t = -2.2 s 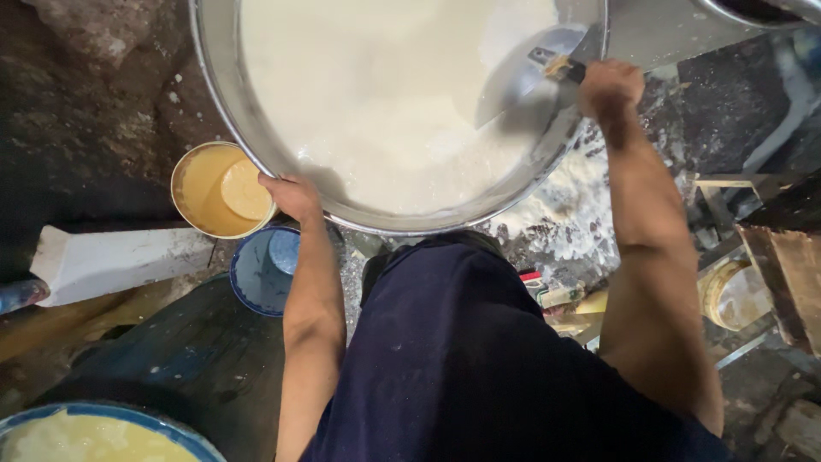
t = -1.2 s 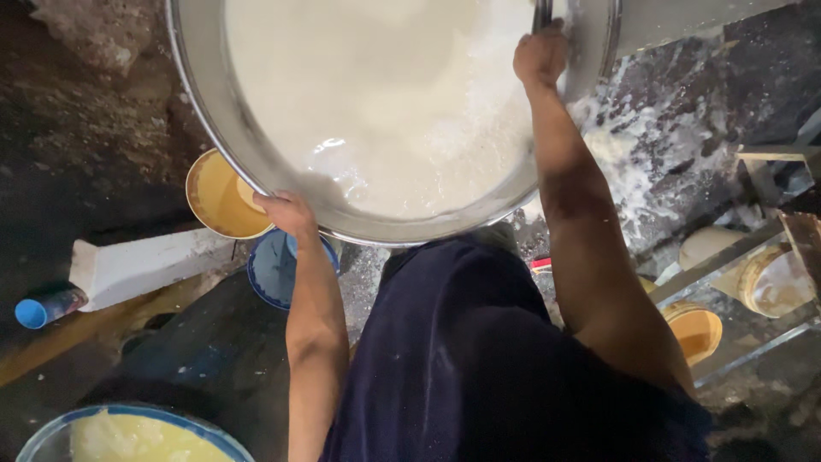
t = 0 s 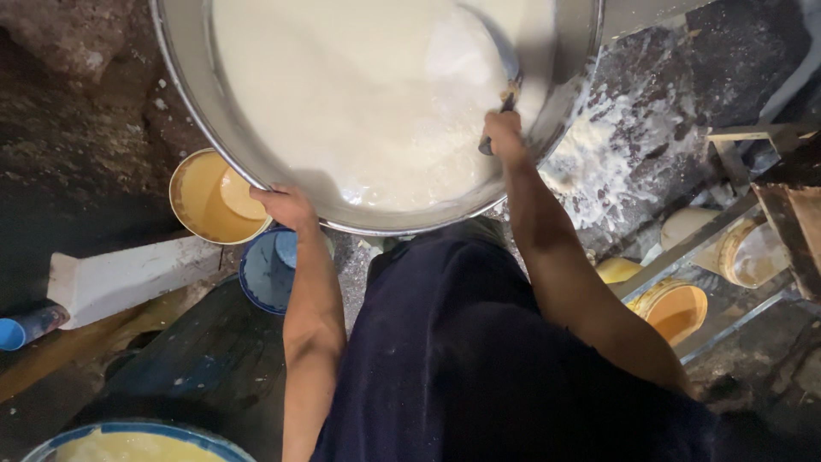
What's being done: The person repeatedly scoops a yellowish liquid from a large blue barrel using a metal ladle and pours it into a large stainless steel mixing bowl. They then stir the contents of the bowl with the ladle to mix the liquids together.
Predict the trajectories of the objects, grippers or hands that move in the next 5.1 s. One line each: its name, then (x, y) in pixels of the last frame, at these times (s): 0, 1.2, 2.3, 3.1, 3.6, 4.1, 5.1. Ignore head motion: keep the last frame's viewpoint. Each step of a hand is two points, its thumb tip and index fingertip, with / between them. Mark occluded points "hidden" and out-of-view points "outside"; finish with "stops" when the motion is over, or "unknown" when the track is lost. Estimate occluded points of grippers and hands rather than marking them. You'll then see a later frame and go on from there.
large metal ladle: (498, 54) (356, 65) (382, 158) (497, 160) (556, 147) (658, 129) (546, 60)
right hand: (491, 114)/(491, 119) (393, 118)/(402, 107) (438, 181)/(436, 175) (558, 183)/(557, 173) (658, 158)/(656, 152) (796, 123)/(805, 117) (512, 98)/(523, 100)

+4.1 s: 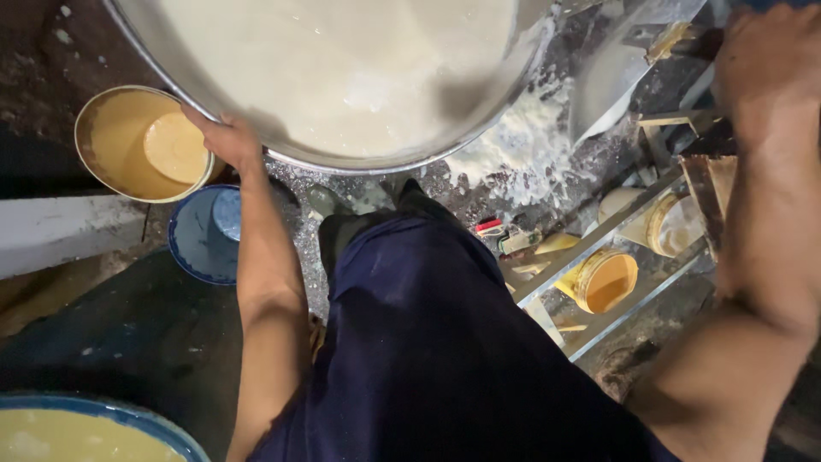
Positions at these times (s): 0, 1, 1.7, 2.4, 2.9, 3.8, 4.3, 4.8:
large metal ladle: (622, 64) (511, 9) (481, 36) (427, 27) (369, 10) (308, 60) (353, 84) (410, 94)
left hand: (224, 118)/(178, 105) (222, 121)/(193, 116) (223, 120)/(196, 118) (222, 121)/(192, 122) (224, 119)/(195, 119) (223, 121)/(195, 118) (224, 117)/(198, 113) (225, 116)/(199, 113)
right hand: (747, 51)/(753, 46) (477, 48)/(487, 51) (448, 83)/(448, 84) (407, 71)/(412, 82) (368, 59)/(383, 57) (359, 99)/(359, 86) (402, 125)/(404, 110) (458, 127)/(462, 115)

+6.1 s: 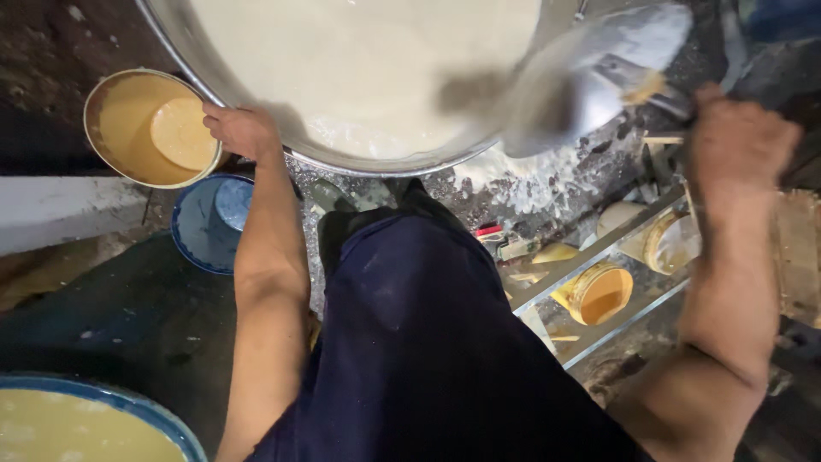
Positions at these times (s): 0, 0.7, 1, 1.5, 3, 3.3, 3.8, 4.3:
large metal ladle: (597, 77) outside outside (517, 8) (399, 19) (357, 25) (312, 57) (355, 87)
right hand: (706, 126)/(706, 118) (632, 56)/(656, 21) (532, 34)/(552, 25) (486, 73)/(488, 76) (396, 73)/(405, 78) (373, 78)/(386, 67) (372, 104)/(373, 84) (412, 130)/(414, 117)

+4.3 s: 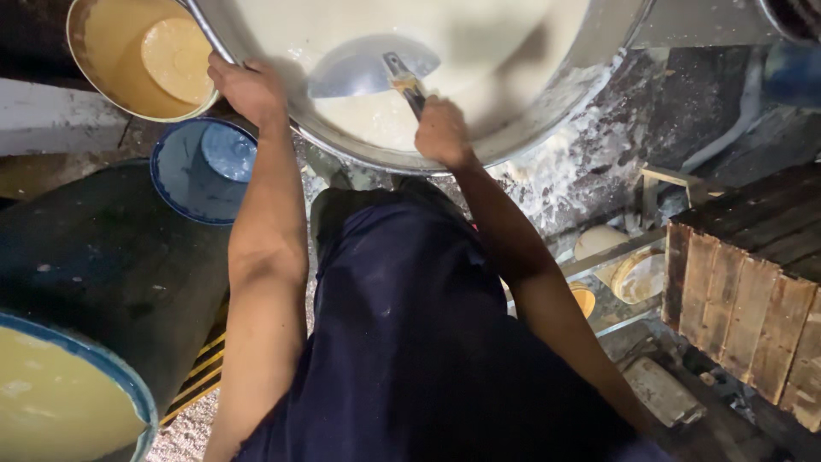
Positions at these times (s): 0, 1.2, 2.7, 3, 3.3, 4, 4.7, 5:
large metal ladle: (377, 68) (535, 119) (603, 7) (560, 11) (530, 22) (453, 18) outside outside
right hand: (425, 127)/(430, 114) (604, 174)/(604, 157) (567, 54)/(588, 47) (527, 77)/(542, 75) (499, 91)/(522, 89) (440, 98)/(446, 102) (368, 88)/(375, 85) (380, 46)/(388, 41)

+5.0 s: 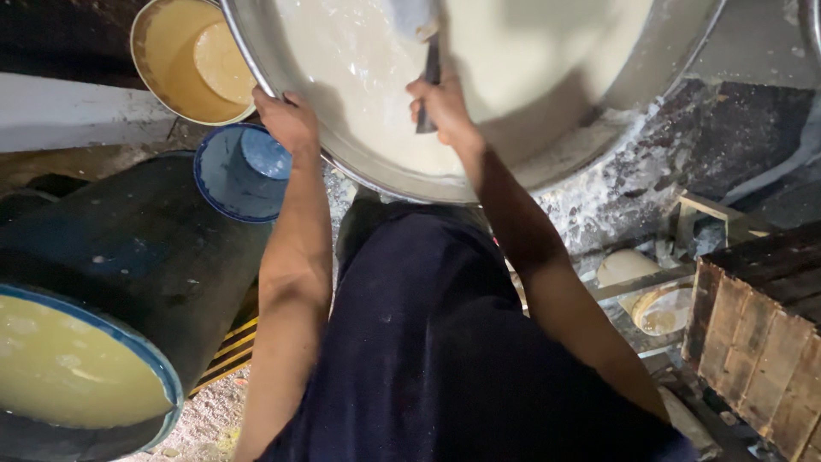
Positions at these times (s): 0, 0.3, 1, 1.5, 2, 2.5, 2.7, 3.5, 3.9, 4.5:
large metal ladle: (417, 18) outside outside outside (426, 4) (492, 63) (512, 80) (645, 33) outside outside
left hand: (287, 93)/(262, 84) (288, 94)/(262, 83) (285, 96)/(255, 84) (283, 95)/(261, 86) (284, 94)/(264, 88) (284, 89)/(263, 80) (284, 88)/(262, 78) (288, 88)/(255, 89) (332, 211)/(306, 211) (176, 400)/(173, 424)
right hand: (410, 86)/(418, 81) outside outside (417, 2)/outside (452, 69)/(467, 53) (504, 113)/(515, 101) (528, 129)/(536, 119) (648, 199)/(655, 191) (559, 118)/(563, 117) (142, 247)/(145, 235)

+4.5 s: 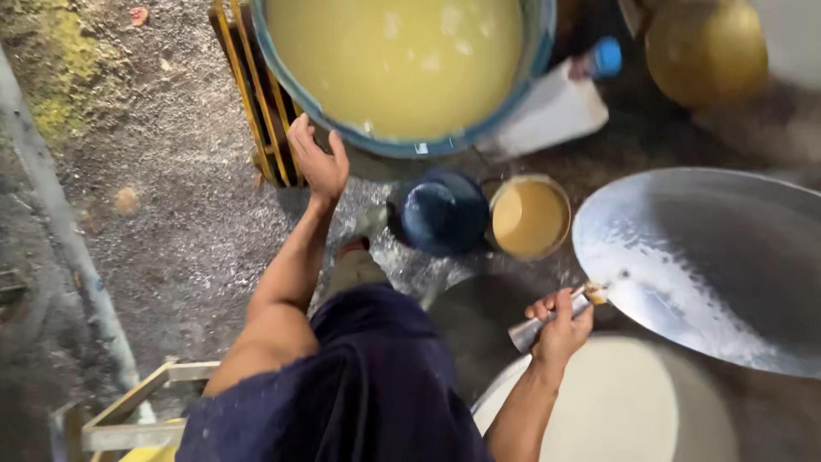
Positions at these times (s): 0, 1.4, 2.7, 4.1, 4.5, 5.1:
large metal ladle: (706, 269) (380, 39) (621, 451) outside outside (682, 184)
left hand: (333, 132)/(302, 112) (306, 55)/(293, 31) (531, 325)/(547, 310) (561, 361)/(585, 331) (540, 344)/(554, 315) (400, 137)/(389, 114)
right hand: (566, 283)/(571, 286) (405, 118)/(411, 121) outside outside outside (555, 238)/(558, 239)

